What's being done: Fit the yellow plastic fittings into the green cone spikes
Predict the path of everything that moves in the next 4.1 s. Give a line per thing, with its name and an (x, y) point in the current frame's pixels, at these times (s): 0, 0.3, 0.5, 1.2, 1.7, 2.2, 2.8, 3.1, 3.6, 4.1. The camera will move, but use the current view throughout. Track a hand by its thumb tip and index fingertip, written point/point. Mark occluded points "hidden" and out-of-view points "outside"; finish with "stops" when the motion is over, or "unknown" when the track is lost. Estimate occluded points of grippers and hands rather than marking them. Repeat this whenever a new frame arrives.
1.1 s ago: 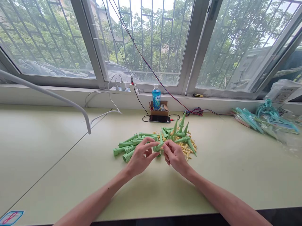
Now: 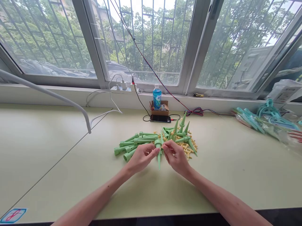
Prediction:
green cone spike: (159, 151) (159, 151) (159, 150) (161, 150) (161, 146) (159, 147) (160, 144) (159, 146) (162, 145) (159, 150)
small yellow plastic fitting: (161, 148) (163, 148) (163, 148) (164, 147) (164, 146) (162, 148) (162, 148) (162, 148) (166, 143) (162, 147)
left hand: (160, 148)/(151, 158) (162, 152)/(158, 156) (161, 153)/(159, 156) (159, 152)/(164, 151) (157, 147)/(157, 144) (160, 147)/(157, 153) (161, 152)/(159, 149) (160, 151)/(160, 148) (158, 142)/(155, 148) (161, 149)/(156, 157)
right hand: (164, 146)/(164, 151) (164, 144)/(166, 152) (165, 144)/(166, 152) (163, 144)/(165, 153) (166, 143)/(165, 150) (163, 147)/(163, 152) (163, 145)/(165, 152) (163, 144)/(164, 151) (167, 140)/(167, 146) (164, 145)/(164, 150)

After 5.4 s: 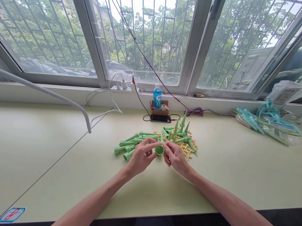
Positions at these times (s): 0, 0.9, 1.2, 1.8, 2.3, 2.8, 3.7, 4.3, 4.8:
left hand: (156, 151)/(164, 147) (161, 148)/(158, 155) (162, 152)/(161, 153) (160, 152)/(162, 148) (158, 150)/(163, 149) (157, 143)/(155, 153) (162, 153)/(160, 148) (159, 152)/(165, 144) (159, 153)/(166, 144)

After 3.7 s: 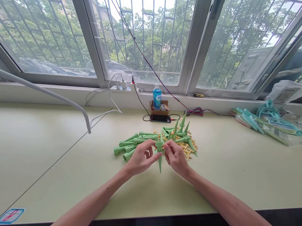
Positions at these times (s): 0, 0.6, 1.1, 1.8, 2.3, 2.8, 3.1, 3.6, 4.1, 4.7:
left hand: (162, 153)/(160, 148) (159, 152)/(164, 144) (159, 153)/(166, 144) (155, 156)/(166, 147) (154, 154)/(165, 148) (156, 146)/(155, 150) (158, 145)/(152, 161) (162, 150)/(155, 159) (161, 153)/(161, 154) (160, 153)/(164, 149)

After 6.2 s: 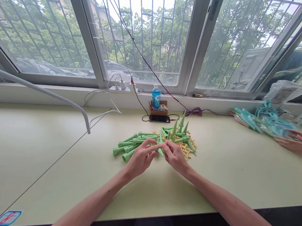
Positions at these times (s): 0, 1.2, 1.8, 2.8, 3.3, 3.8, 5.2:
left hand: (155, 151)/(164, 147) (163, 155)/(157, 155) (160, 155)/(162, 150) (154, 152)/(152, 158) (153, 151)/(157, 154) (154, 148)/(160, 150) (157, 153)/(165, 149)
right hand: (162, 144)/(164, 152) (164, 144)/(166, 152) (164, 146)/(166, 155) (165, 147)/(168, 156) (164, 149)/(167, 158) (163, 147)/(168, 157) (161, 145)/(164, 154)

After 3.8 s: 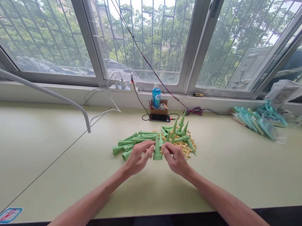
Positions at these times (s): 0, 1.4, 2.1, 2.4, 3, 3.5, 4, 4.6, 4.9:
small yellow plastic fitting: (161, 151) hidden (161, 147) (161, 148) hidden hidden hidden (164, 145) (163, 146)
left hand: (154, 147)/(160, 149) (157, 152)/(165, 149) (159, 147)/(150, 156) (160, 149)/(149, 155) (160, 155)/(163, 149) (157, 155)/(165, 148) (153, 154)/(165, 152) (156, 144)/(155, 146) (160, 147)/(158, 153)
right hand: (163, 147)/(167, 156) (161, 144)/(164, 153) (163, 145)/(163, 153) (163, 146)/(164, 153) (163, 146)/(165, 155) (162, 147)/(164, 156) (162, 148)/(164, 157) (166, 143)/(166, 150) (165, 144)/(165, 152)

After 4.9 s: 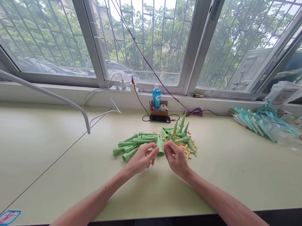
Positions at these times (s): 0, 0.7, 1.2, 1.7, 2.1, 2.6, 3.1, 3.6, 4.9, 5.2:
green cone spike: (160, 148) (159, 146) (159, 146) (159, 149) (163, 152) (161, 149) (159, 154) (159, 153) (162, 147) (160, 149)
left hand: (160, 148)/(158, 154) (161, 154)/(160, 151) (160, 154)/(161, 147) (157, 153)/(163, 146) (156, 152)/(165, 150) (159, 145)/(156, 159) (161, 153)/(151, 159) (162, 154)/(155, 159) (156, 146)/(156, 150) (162, 150)/(157, 160)

